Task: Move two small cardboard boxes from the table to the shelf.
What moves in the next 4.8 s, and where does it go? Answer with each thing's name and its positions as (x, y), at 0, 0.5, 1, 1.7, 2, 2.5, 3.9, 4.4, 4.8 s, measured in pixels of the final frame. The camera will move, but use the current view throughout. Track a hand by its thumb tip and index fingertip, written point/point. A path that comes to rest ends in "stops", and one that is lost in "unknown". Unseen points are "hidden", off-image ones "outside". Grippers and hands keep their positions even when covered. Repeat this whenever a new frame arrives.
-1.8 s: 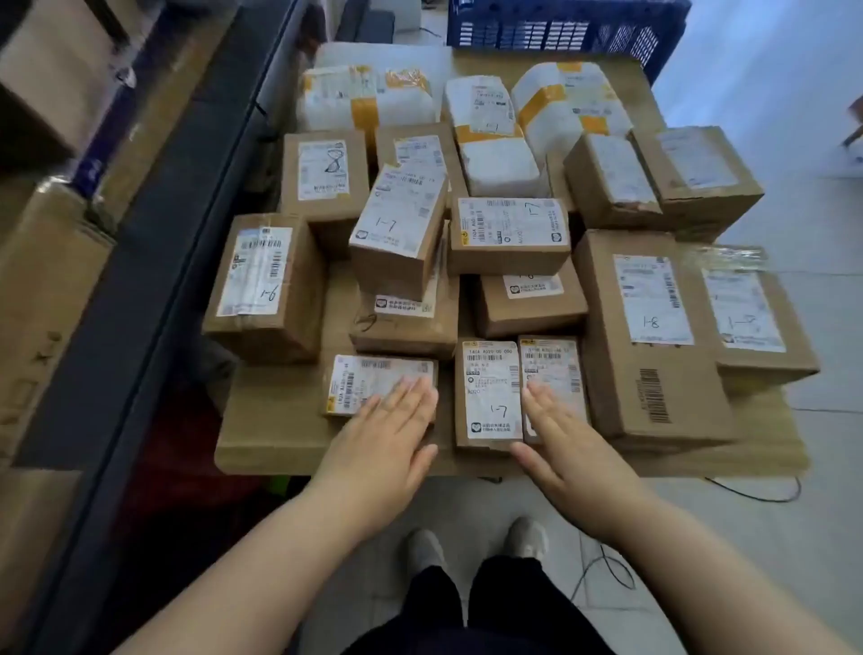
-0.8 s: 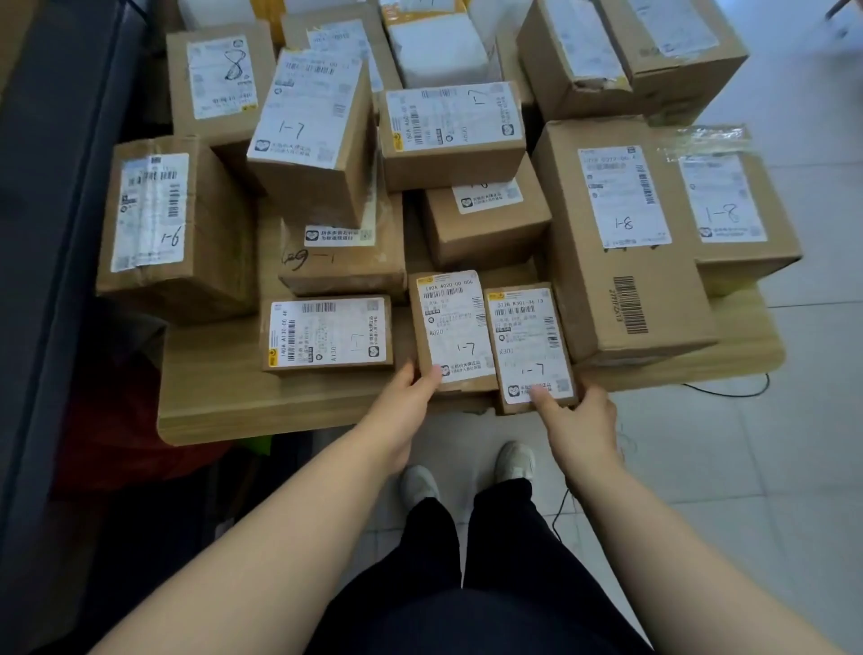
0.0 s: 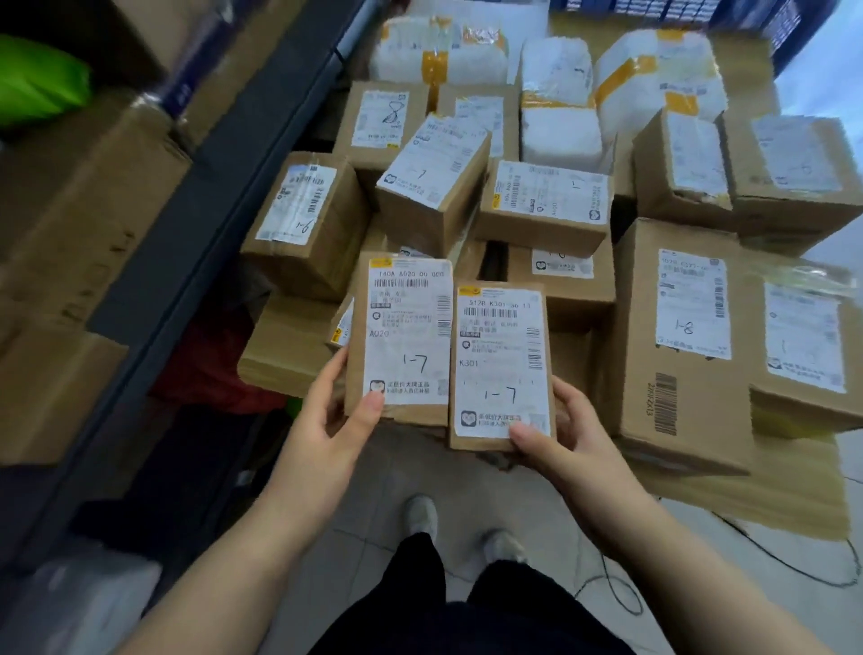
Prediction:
small cardboard box labeled 1-7: (402, 338) outside hidden hidden hidden hidden hidden hidden hidden
small cardboard box labeled 1-7: (502, 365) (256, 479) hidden hidden hidden hidden hidden hidden hidden
left hand: (384, 388)/(357, 340) outside unknown
right hand: (506, 429)/(535, 374) (343, 539)/(329, 440) unknown

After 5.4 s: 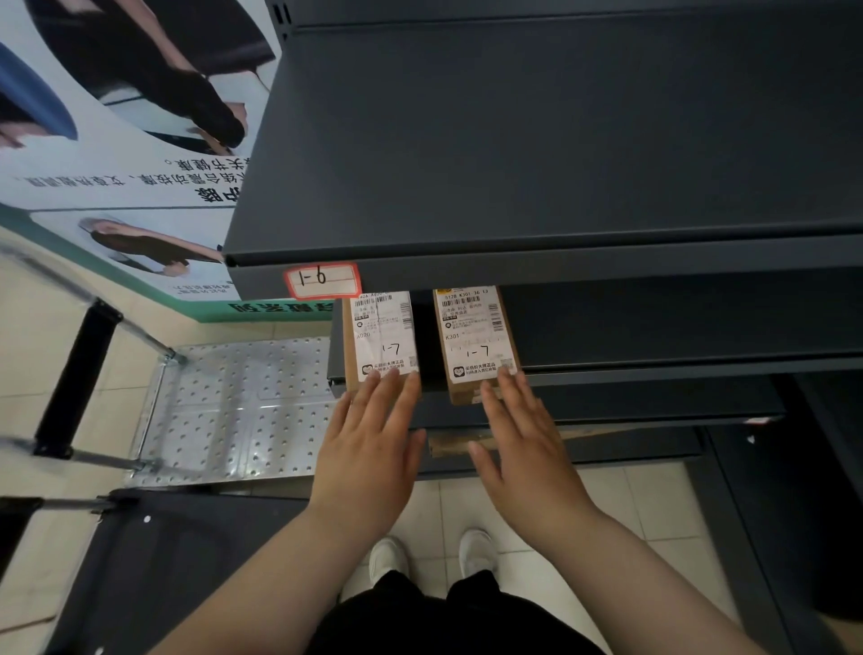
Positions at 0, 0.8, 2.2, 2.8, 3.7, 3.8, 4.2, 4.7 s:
small cardboard box labeled 1-7: (382, 338) (376, 312) hidden hidden hidden hidden hidden hidden
small cardboard box labeled 1-7: (475, 339) (463, 310) hidden hidden hidden hidden hidden hidden
left hand: (418, 432)/(406, 380) (400, 365)/(395, 316) outside unknown
right hand: (468, 431)/(487, 365) (445, 361)/(457, 302) outside unknown

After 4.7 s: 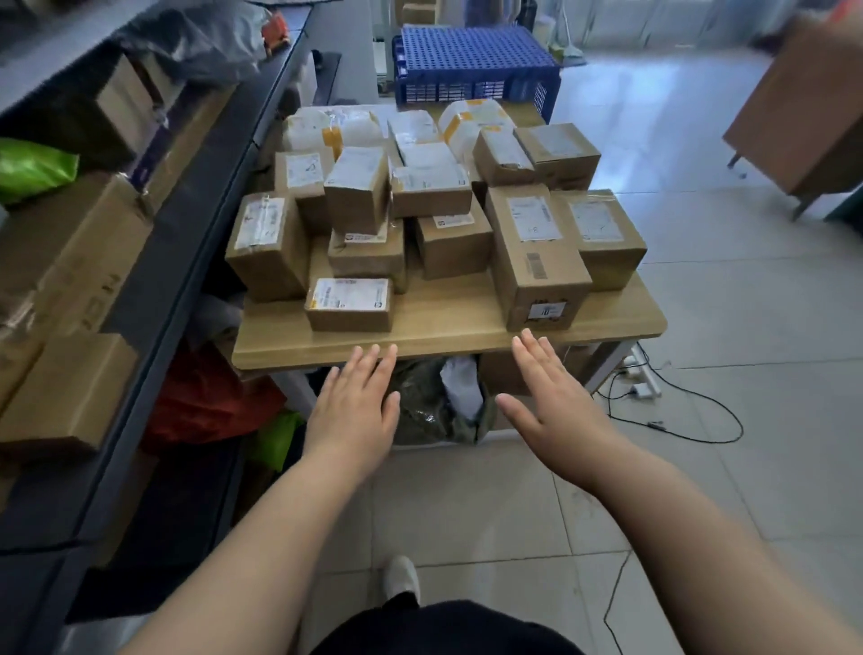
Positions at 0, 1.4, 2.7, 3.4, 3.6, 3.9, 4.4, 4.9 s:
small cardboard box labeled 1-7: (356, 184) (356, 184) (381, 173) (385, 189) (367, 209) (299, 292) outside hidden
small cardboard box labeled 1-7: (431, 188) (431, 188) (432, 191) (434, 183) (411, 197) (350, 249) outside hidden
left hand: (394, 383)/(385, 335) (383, 209)/(364, 175) (378, 175)/(367, 155) (389, 185)/(375, 177) (375, 208)/(359, 204) (301, 298)/(283, 289) outside unknown
right hand: (496, 388)/(513, 328) (434, 182)/(434, 134) (432, 188)/(451, 185) (449, 184)/(447, 172) (435, 198)/(427, 191) (380, 251)/(371, 239) outside unknown

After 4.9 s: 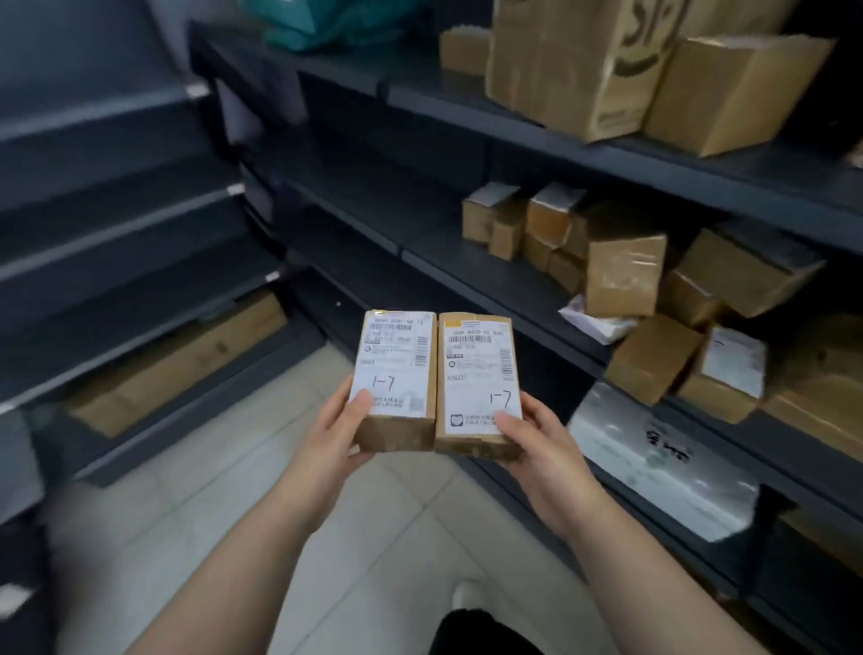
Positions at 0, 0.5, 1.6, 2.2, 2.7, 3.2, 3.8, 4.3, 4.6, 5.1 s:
small cardboard box labeled 1-7: (395, 375) (280, 313) outside outside outside outside outside outside outside outside
small cardboard box labeled 1-7: (477, 382) (355, 292) (28, 304) (35, 229) outside (7, 221) (15, 213) (6, 207) (2, 209) outside
left hand: (366, 388)/(376, 364) (258, 334)/(260, 312) outside outside outside outside outside outside outside outside
right hand: (492, 415)/(501, 388) (383, 314)/(374, 289) (49, 305)/(69, 307) (50, 227)/(64, 232) outside/(19, 215) (16, 218)/(34, 224) (30, 222)/(51, 212) (17, 233)/(17, 213) (12, 233)/(9, 210) (30, 253)/(41, 230)

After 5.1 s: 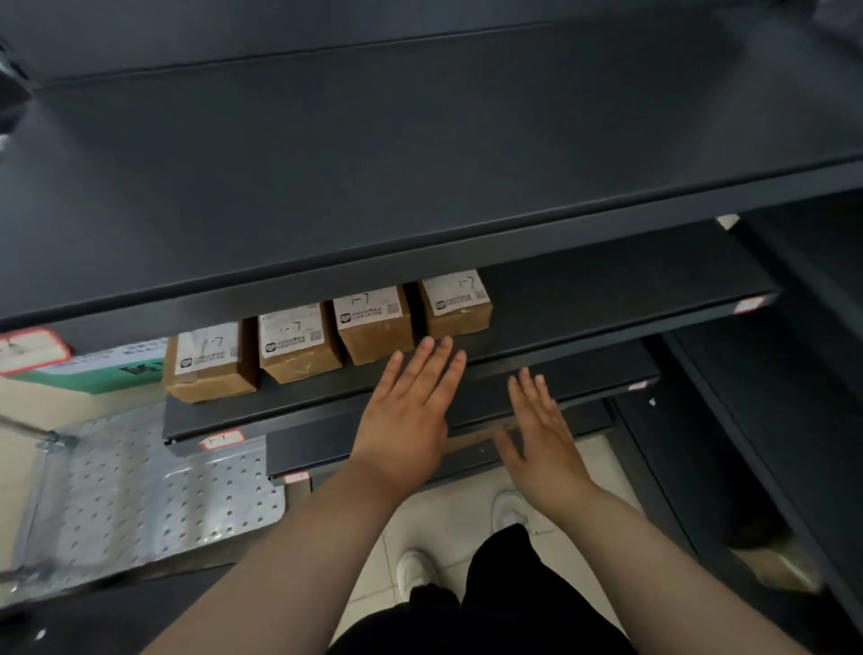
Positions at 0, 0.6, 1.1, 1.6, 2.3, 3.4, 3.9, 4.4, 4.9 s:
left hand: (443, 400)/(456, 341) (662, 495)/(705, 430) unknown
right hand: (494, 424)/(512, 369) (754, 551)/(826, 495) unknown

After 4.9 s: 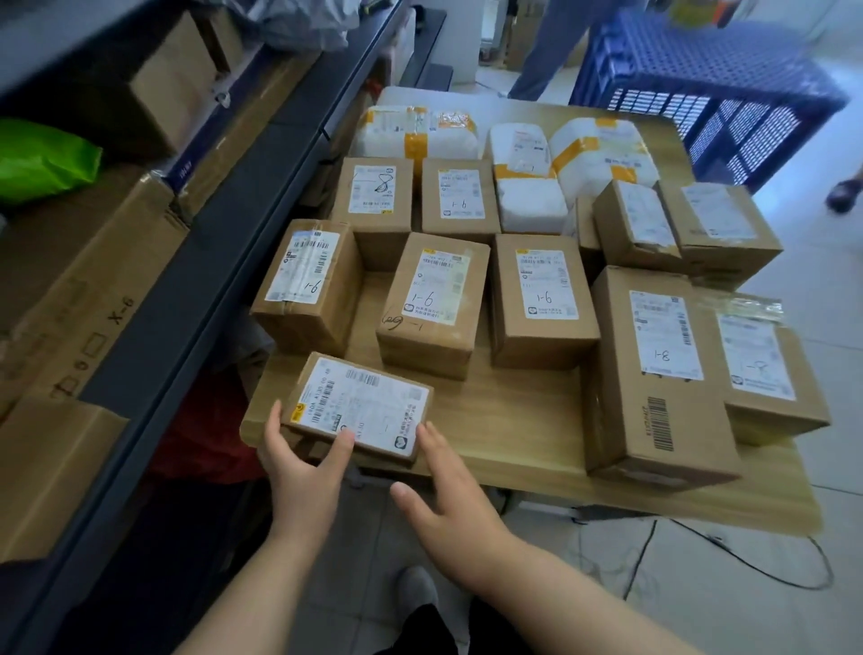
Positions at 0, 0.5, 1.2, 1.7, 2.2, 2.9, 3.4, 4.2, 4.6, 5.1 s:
small flat cardboard box with white label: (359, 406) (444, 397) (594, 338) (571, 296) (545, 308) (529, 274) (559, 278) (518, 315) (343, 437) hidden
small cardboard box labeled 1-7: (638, 223) (638, 223) (638, 223) (643, 221) (634, 212) (642, 321) (630, 308) (616, 322) (452, 394) outside
left hand: (348, 434)/(279, 398) (407, 397)/(351, 346) (617, 378)/(572, 338) (604, 317)/(553, 295) (571, 326)/(533, 310) (528, 284)/(519, 275) (571, 291)/(555, 283) (526, 336)/(513, 316) (339, 517)/(320, 458) unknown
right hand: (391, 481)/(418, 412) (486, 423)/(496, 395) (697, 329)/(694, 317) (640, 239)/(672, 243) (629, 231)/(670, 230) (709, 322)/(694, 277) (681, 309)/(689, 293) (669, 294)/(673, 277) (485, 393)/(473, 319) outside

